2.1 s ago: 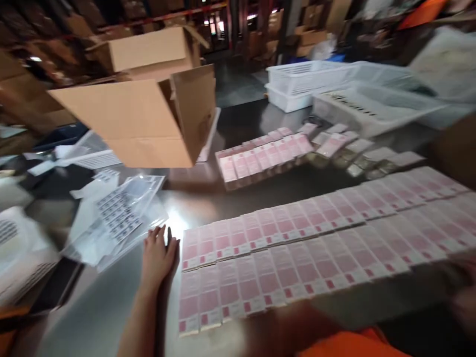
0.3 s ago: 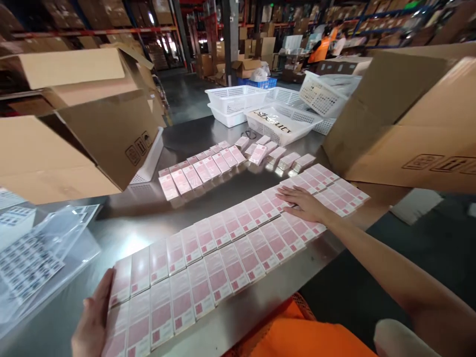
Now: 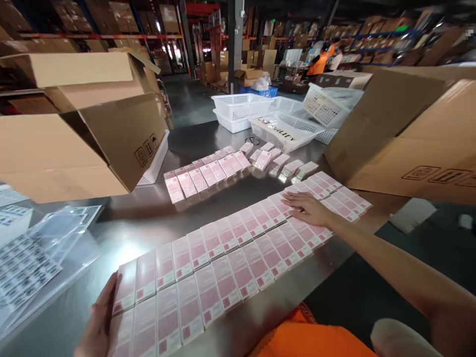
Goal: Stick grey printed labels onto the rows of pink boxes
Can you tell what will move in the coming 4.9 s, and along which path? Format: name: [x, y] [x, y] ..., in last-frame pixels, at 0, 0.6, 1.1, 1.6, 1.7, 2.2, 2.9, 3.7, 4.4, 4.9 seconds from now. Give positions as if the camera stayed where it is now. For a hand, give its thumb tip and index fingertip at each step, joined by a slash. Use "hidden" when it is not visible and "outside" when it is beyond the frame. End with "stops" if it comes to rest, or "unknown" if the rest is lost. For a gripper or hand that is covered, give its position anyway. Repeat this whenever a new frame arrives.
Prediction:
small pink box: [263, 160] [259, 159] [253, 172] [250, 177] stops
right hand: [288, 210]/[280, 203] [255, 169]/[253, 162] [245, 170]/[247, 162] [155, 216]/[170, 216] [138, 225]/[156, 226] [147, 243]/[150, 237] [145, 244]/[153, 238] [136, 242]/[137, 236] unknown

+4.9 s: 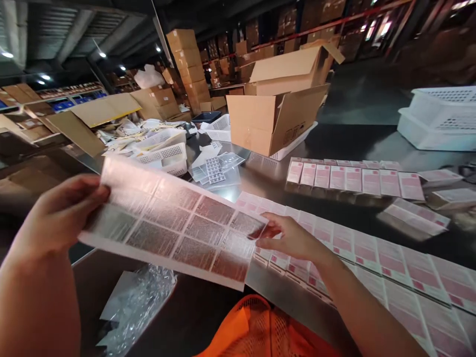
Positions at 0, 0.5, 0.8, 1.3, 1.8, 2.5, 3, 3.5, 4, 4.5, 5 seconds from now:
sheet of grey printed labels: [173, 222] [194, 271] [204, 257] [228, 242] [229, 228] [221, 230] [223, 230] [225, 229] [218, 232] [210, 237] [194, 254]
left hand: [117, 188]/[113, 188] [179, 282]/[168, 256] [198, 250]/[200, 250] [213, 253]/[221, 243] unknown
right hand: [253, 242]/[250, 224] [207, 271]/[202, 273] [232, 248]/[236, 238] [223, 246]/[229, 242] [223, 235]/[226, 228] [226, 235]/[224, 231] [228, 234]/[225, 233] [226, 233]/[225, 227] [222, 237]/[224, 220] [217, 238]/[214, 236] [203, 262]/[205, 264]

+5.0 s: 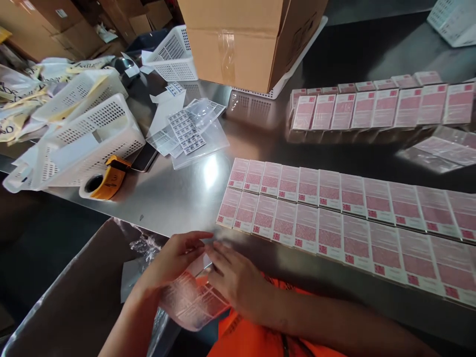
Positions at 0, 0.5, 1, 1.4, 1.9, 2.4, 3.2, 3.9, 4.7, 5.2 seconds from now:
sheet of grey printed labels: [193, 296] [189, 245] [190, 236] [190, 235] [195, 236] [195, 233] [195, 232] [197, 234] [212, 246] [213, 266]
grey printed label: [201, 264] [219, 238] [225, 204] [229, 204] stops
left hand: [208, 246]/[213, 236] [180, 228]/[184, 236] [218, 214]/[218, 229] [222, 213]/[223, 230] [225, 208]/[227, 225] [225, 207]/[226, 225] [225, 207]/[226, 224] [226, 207]/[221, 227] [227, 208]/[214, 226] [208, 209]/[204, 231]
right hand: [210, 278]/[213, 276] [228, 237]/[237, 234] [227, 199]/[239, 199] [235, 192]/[240, 198] [237, 189]/[241, 195] [237, 189]/[241, 195] [238, 190]/[241, 195] [236, 188]/[246, 182] [233, 199]/[242, 183] [226, 222]/[232, 196]

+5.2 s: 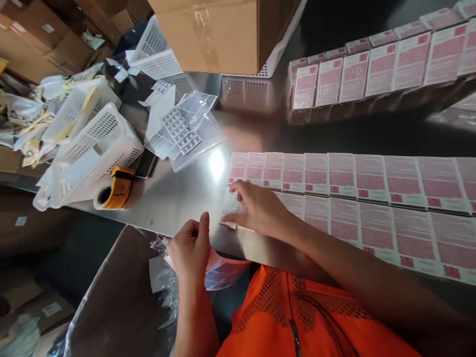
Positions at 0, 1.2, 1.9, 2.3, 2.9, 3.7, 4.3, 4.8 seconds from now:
sheet of grey printed labels: [217, 271] [212, 269] [221, 264] [222, 265] [224, 264] [210, 271] [222, 256] [225, 250]
grey printed label: hidden hidden hidden hidden [223, 245] [217, 253] [247, 218] [246, 205]
left hand: [206, 213]/[206, 235] [208, 266]/[202, 261] [213, 256]/[206, 250] [215, 259]/[208, 252] [216, 259]/[207, 252] [193, 239]/[187, 246] [208, 213]/[208, 237] [240, 218]/[238, 234]
right hand: [226, 224]/[230, 196] [218, 263]/[218, 252] [232, 245]/[238, 246] [231, 246]/[232, 241] [236, 240]/[234, 237] [235, 266]/[233, 275] [256, 215]/[266, 209] [252, 197]/[259, 197]

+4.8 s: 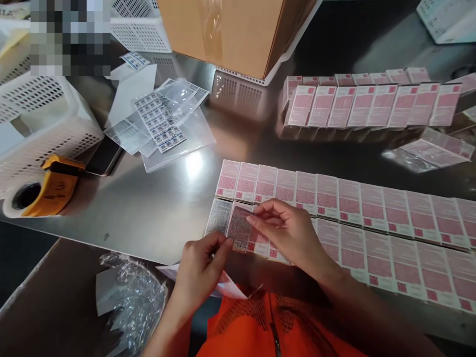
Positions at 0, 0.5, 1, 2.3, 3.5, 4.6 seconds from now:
sheet of grey printed labels: [212, 283] [218, 270] [220, 268] [218, 274] outside [233, 342]
left hand: [232, 240]/[227, 258] [232, 228]/[227, 251] [229, 227]/[229, 249] [232, 226]/[224, 248] [214, 327]/[207, 324] [219, 307]/[216, 309]
right hand: [249, 219]/[254, 217] [246, 205]/[251, 211] [247, 204]/[251, 210] [247, 203]/[258, 189] [234, 332]/[232, 315] [245, 302]/[241, 307]

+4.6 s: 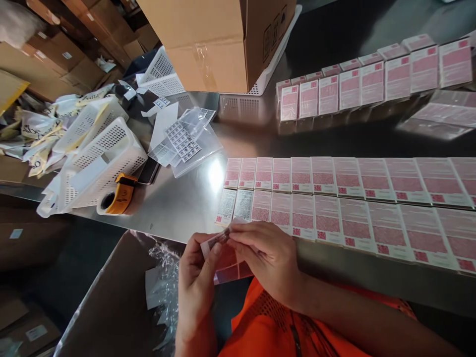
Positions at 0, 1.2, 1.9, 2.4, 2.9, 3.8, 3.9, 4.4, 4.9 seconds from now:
sheet of grey printed labels: [227, 262] [222, 253] [230, 255] [230, 248] [229, 247] [232, 247] [232, 247] [232, 257] [234, 253]
grey printed label: hidden [246, 228] [260, 200] [259, 200] [258, 200] [260, 199] [260, 199] [261, 200] [266, 199]
left hand: [219, 244]/[217, 247] [194, 225]/[193, 242] [257, 218]/[252, 234] [257, 212]/[253, 232] [257, 212]/[256, 230] [257, 211]/[254, 230] [257, 211]/[253, 231] [255, 212]/[253, 230] [205, 207]/[213, 224]
right hand: [235, 239]/[229, 236] [257, 233]/[262, 228] [268, 194]/[275, 195] [269, 191]/[272, 195] [268, 190]/[272, 194] [268, 190]/[272, 194] [269, 191]/[274, 189] [270, 191]/[276, 178] [252, 245]/[252, 209]

